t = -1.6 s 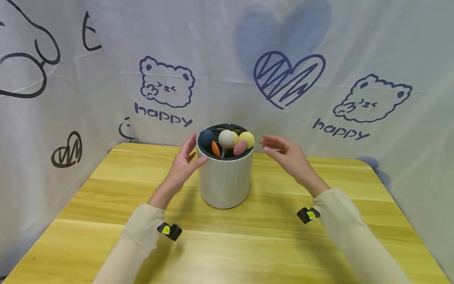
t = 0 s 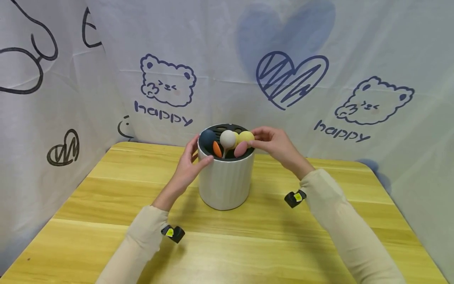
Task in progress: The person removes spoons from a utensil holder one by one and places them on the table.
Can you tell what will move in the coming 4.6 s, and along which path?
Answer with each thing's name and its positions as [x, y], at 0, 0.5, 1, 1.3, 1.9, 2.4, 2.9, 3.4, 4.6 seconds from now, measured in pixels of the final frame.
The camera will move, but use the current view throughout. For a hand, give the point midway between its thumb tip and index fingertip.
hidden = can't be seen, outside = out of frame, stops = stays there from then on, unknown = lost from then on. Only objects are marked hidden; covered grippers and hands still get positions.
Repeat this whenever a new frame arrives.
yellow plastic spoon: [246, 137] [247, 132] [249, 124] [251, 113] [256, 94] [270, 95] [272, 119] [273, 145] [270, 185]
right hand: [246, 140] [246, 130] [250, 115] [253, 99] [261, 72] [272, 70] [272, 103] [271, 126] [267, 160]

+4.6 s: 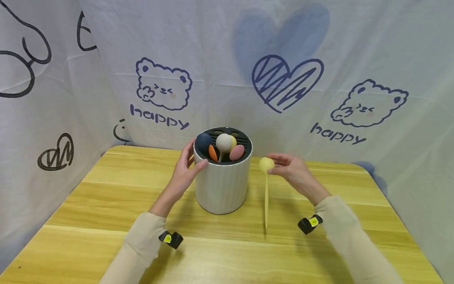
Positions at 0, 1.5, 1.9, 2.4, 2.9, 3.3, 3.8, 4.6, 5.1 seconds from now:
yellow plastic spoon: [267, 188] [260, 205] [258, 207] stops
right hand: [264, 163] [259, 180] [256, 183] [255, 186] [257, 183] [265, 171] [262, 172] [255, 175] [254, 174]

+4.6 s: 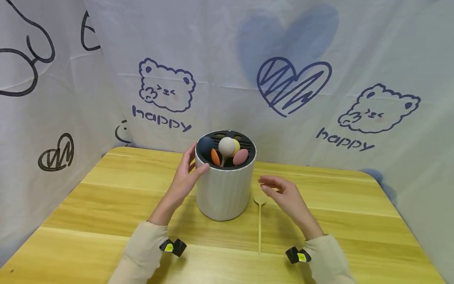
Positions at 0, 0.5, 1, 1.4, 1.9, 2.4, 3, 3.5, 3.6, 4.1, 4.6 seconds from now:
pink plastic spoon: [240, 157] [240, 157] [240, 157] [240, 157] [240, 157] [241, 156] [236, 156] [236, 154] [237, 153] [238, 150] [240, 141]
right hand: [258, 180] [257, 179] [261, 167] [260, 156] [249, 148] [243, 151] [238, 156] [237, 153] [237, 153] [239, 148] [242, 134]

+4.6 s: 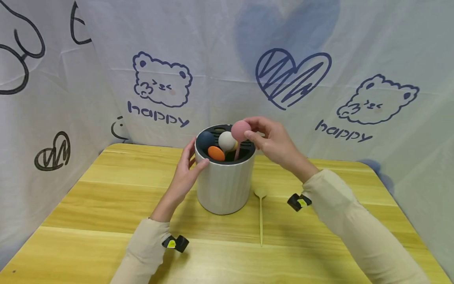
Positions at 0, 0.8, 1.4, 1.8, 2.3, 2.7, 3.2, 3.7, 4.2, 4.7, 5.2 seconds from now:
pink plastic spoon: [240, 137] [247, 123] [257, 108] [258, 112] [262, 126] [264, 137] [264, 153] [268, 168] [269, 185] [272, 196] [274, 207]
right hand: [241, 129] [254, 107] [265, 87] [266, 88] [267, 101] [268, 110] [265, 125] [268, 138] [269, 154] [271, 167] [272, 176]

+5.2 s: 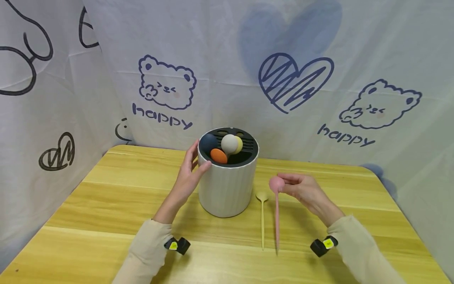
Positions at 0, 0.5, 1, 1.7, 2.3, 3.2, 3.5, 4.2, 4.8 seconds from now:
pink plastic spoon: [277, 210] [280, 216] [280, 217] [278, 218] stops
right hand: [275, 179] [278, 186] [276, 190] [275, 191] [273, 194] [277, 180] [277, 181] [271, 171] [253, 167]

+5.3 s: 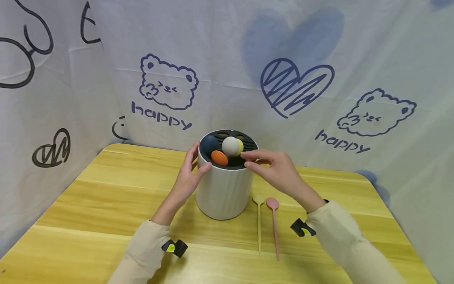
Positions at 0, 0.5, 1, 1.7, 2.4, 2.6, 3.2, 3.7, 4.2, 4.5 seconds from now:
orange plastic spoon: [219, 158] [219, 158] [218, 158] [219, 158] [224, 147] [226, 144] [235, 135] [243, 124] [250, 123] [251, 133]
right hand: [241, 160] [227, 153] [218, 158] [220, 159] [225, 144] [228, 139] [241, 121] [252, 106] [261, 103] [259, 111]

